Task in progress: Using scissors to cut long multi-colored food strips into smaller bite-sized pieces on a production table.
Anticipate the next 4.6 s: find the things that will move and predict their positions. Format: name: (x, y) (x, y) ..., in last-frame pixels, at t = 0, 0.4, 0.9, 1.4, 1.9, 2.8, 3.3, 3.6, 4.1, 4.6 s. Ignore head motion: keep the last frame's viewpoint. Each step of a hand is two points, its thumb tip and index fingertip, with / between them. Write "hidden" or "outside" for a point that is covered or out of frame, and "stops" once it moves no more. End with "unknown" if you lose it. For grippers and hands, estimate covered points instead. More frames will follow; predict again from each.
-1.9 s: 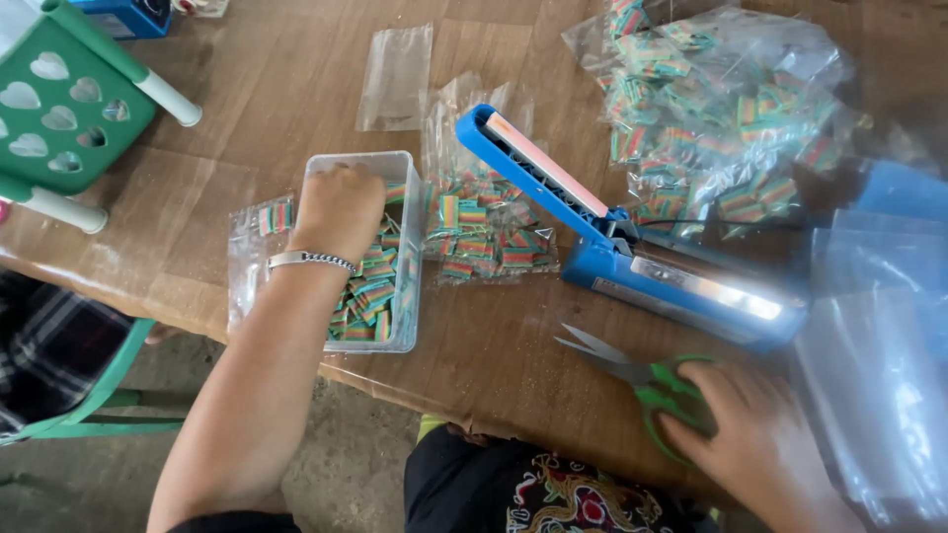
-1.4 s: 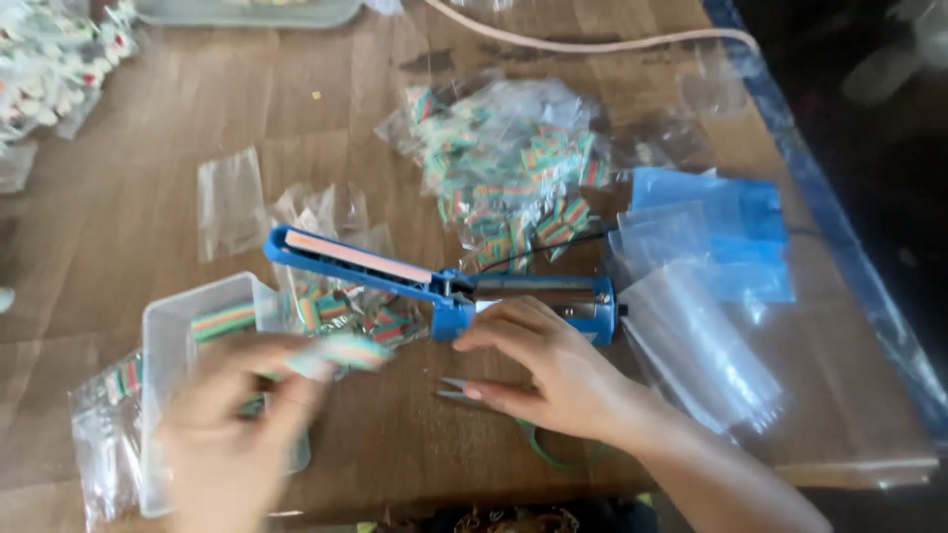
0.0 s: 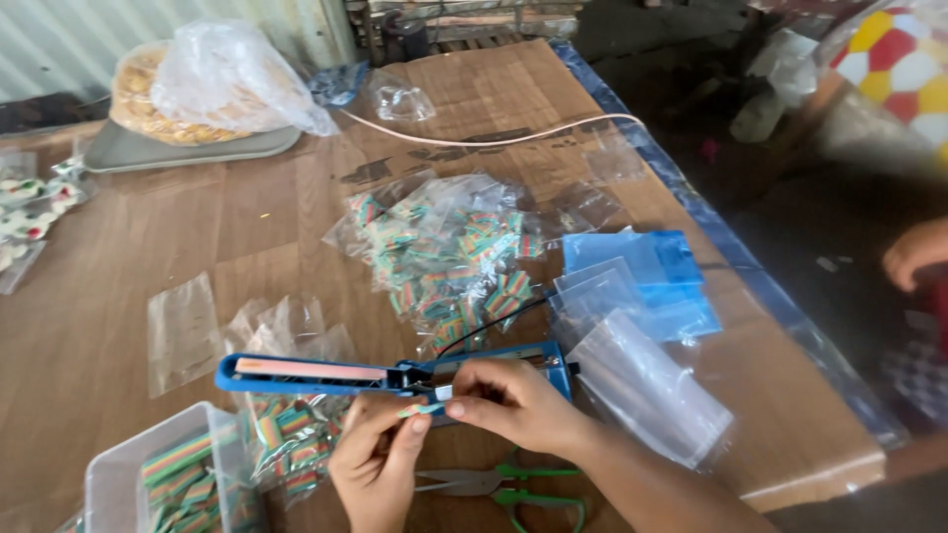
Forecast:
rainbow-striped candy strip: (421, 410) (447, 413) (449, 385) (445, 391) (443, 396) (453, 400) (435, 409) (440, 411) (444, 414) (442, 419)
left hand: (421, 414)/(419, 409) (452, 433)/(453, 420) (446, 430)/(449, 411) (443, 421)/(435, 422) (441, 422)/(430, 426) (449, 422)/(444, 389) (422, 422)/(425, 406) (437, 424)/(429, 415) (444, 427)/(434, 401) (440, 429)/(433, 409)
right hand: (447, 404)/(464, 411) (452, 395)/(454, 420) (458, 402)/(454, 410) (457, 410)/(449, 418) (451, 424)/(448, 424) (460, 417)/(471, 418) (451, 435)/(440, 386) (454, 429)/(438, 394) (459, 417)/(442, 394) (453, 427)/(443, 407)

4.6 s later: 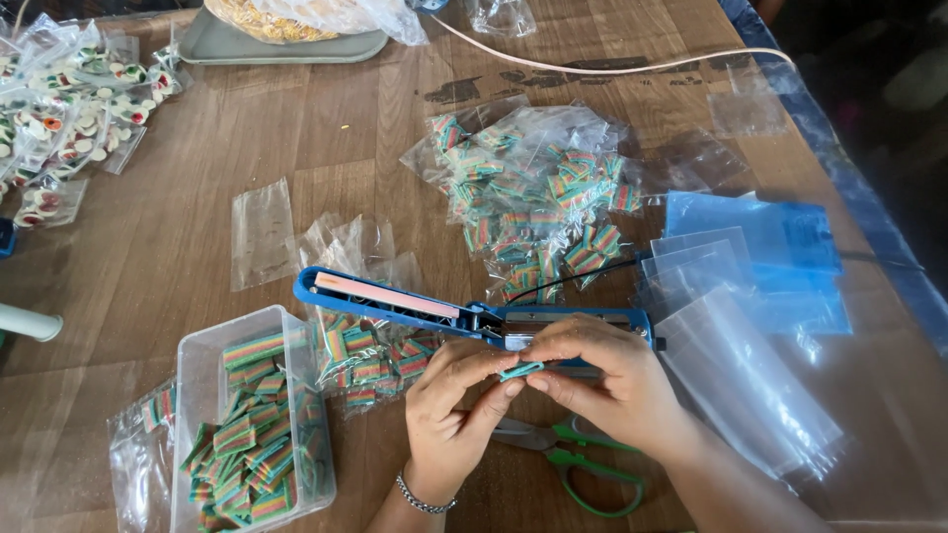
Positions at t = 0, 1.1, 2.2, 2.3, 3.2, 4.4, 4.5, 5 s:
green-handled scissors: (552, 440) (552, 440) (552, 440) (552, 440) (552, 440) (566, 446) (562, 475) (604, 507)
rainbow-striped candy strip: (520, 370) (520, 369) (521, 376) (520, 376) (482, 377) (419, 426) (416, 420) (455, 423)
left hand: (516, 379)/(513, 358) (507, 381)/(503, 354) (511, 383)/(506, 366) (511, 384)/(506, 365) (482, 388)/(477, 369) (408, 441)/(413, 426) (405, 435)/(413, 420) (444, 437)/(454, 420)
right hand: (531, 380)/(523, 357) (527, 385)/(529, 362) (533, 378)/(529, 367) (535, 378)/(531, 367) (568, 452)/(557, 400) (618, 483)/(596, 456) (614, 511)/(584, 487) (629, 503)/(595, 521)

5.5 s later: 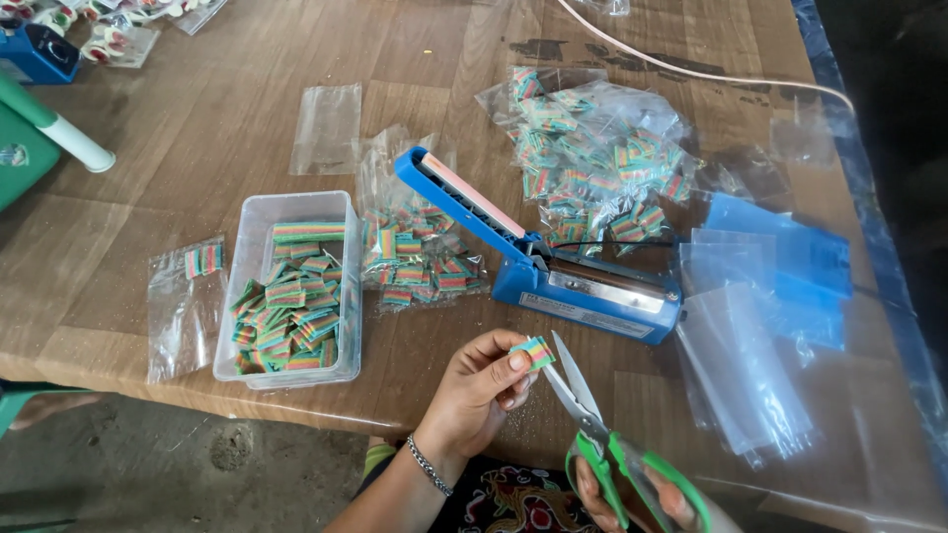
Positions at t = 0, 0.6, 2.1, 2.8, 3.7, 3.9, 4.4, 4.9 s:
green-handled scissors: (597, 434) (591, 438) (639, 456) (639, 485) (626, 484) (624, 467) (605, 374) (591, 384)
rainbow-striped candy strip: (532, 354) (531, 361) (527, 381) (544, 397) (540, 426) (532, 407) (226, 284) hidden
left hand: (522, 360)/(527, 354) (525, 366)/(528, 358) (535, 394)/(535, 381) (546, 412)/(551, 402) (538, 435)/(544, 428) (530, 417)/(541, 410) (228, 292)/(217, 269) (244, 274)/(249, 241)
right hand: (673, 495)/(591, 488) (616, 484)/(584, 489) (676, 510)/(618, 497) outside/(632, 478) outside/(629, 473) (626, 518)/(644, 513) (611, 414)/(623, 389) (604, 413)/(611, 388)

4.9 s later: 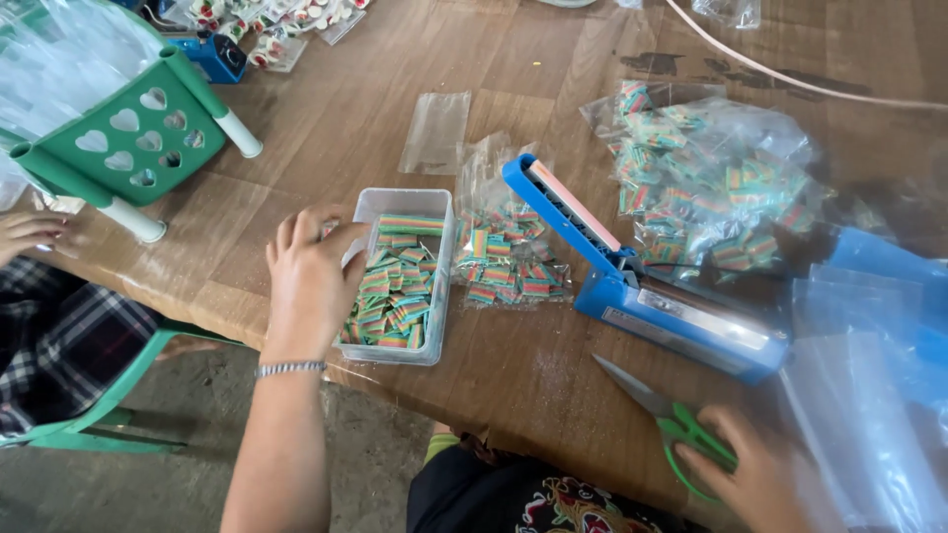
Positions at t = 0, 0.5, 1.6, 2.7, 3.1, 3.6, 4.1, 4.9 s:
green-handled scissors: (671, 417) (655, 404) stops
rainbow-striped candy strip: (410, 225) hidden (406, 187) (624, 385) (612, 387) (602, 389) (600, 409) (606, 416)
left hand: (359, 258)/(367, 230) (386, 229)/(399, 241) (395, 193)/(404, 197) (603, 426)/(597, 410) (604, 410)/(589, 394) (602, 403)/(599, 354) (586, 409)/(586, 390) (601, 420)/(598, 398)
right hand: (683, 452)/(694, 426) (697, 465)/(694, 425) (648, 434)/(644, 394) (626, 398)/(607, 395) (623, 407)/(594, 408) (601, 431)/(598, 403) (605, 438)/(629, 383) (618, 432)/(612, 401)

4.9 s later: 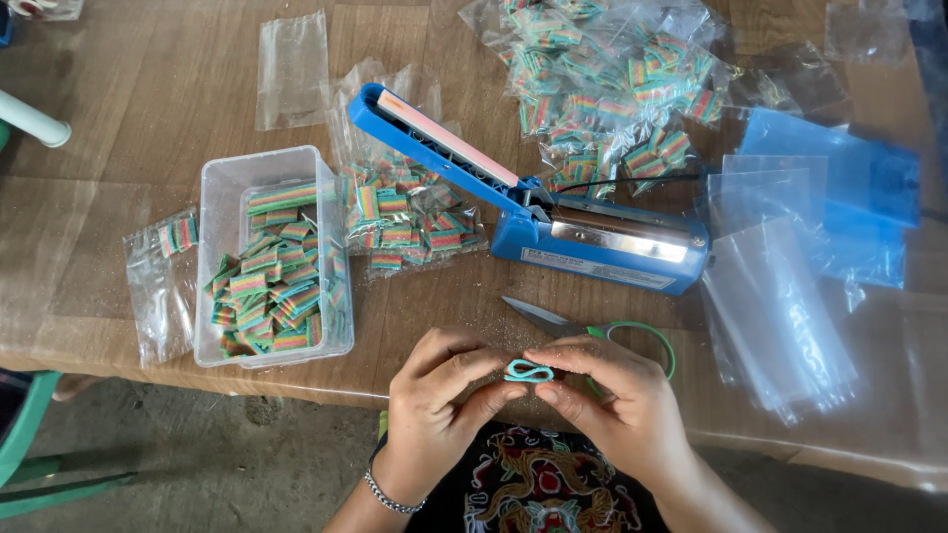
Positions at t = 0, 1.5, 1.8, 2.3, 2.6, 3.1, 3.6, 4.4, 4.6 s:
rainbow-striped candy strip: (529, 370) (532, 390) (523, 392) (527, 394) stops
left hand: (518, 383)/(512, 359) (532, 408)/(533, 377) (523, 411)/(524, 382) (518, 405)/(520, 377) (522, 408)/(524, 378) (523, 405)/(523, 377) stops
right hand: (540, 389)/(531, 356) (542, 396)/(545, 376) (537, 403)/(540, 385) (536, 407)/(538, 376) (539, 411)/(543, 382) (535, 409)/(533, 374) (538, 409)/(537, 378) (533, 415)/(534, 383) (535, 413)/(535, 387)

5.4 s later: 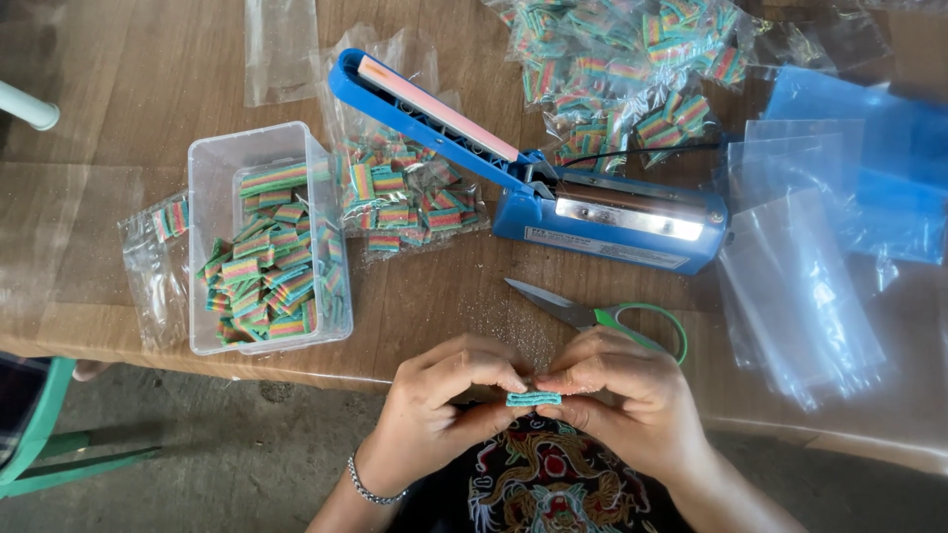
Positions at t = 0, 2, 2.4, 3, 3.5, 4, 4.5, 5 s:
green-handled scissors: (595, 318) hidden (622, 426) (636, 409) (618, 379) (648, 365) (653, 443) (658, 453)
rainbow-striped candy strip: (533, 398) (510, 339) (534, 367) (532, 365) (557, 408) (556, 378) (515, 386) (534, 405)
left hand: (528, 408)/(521, 389) (498, 354)/(499, 337) (523, 378)/(518, 360) (528, 387)/(514, 366) (548, 415)/(541, 409) (554, 390)/(550, 369) (512, 394)/(520, 374) (528, 412)/(535, 397)

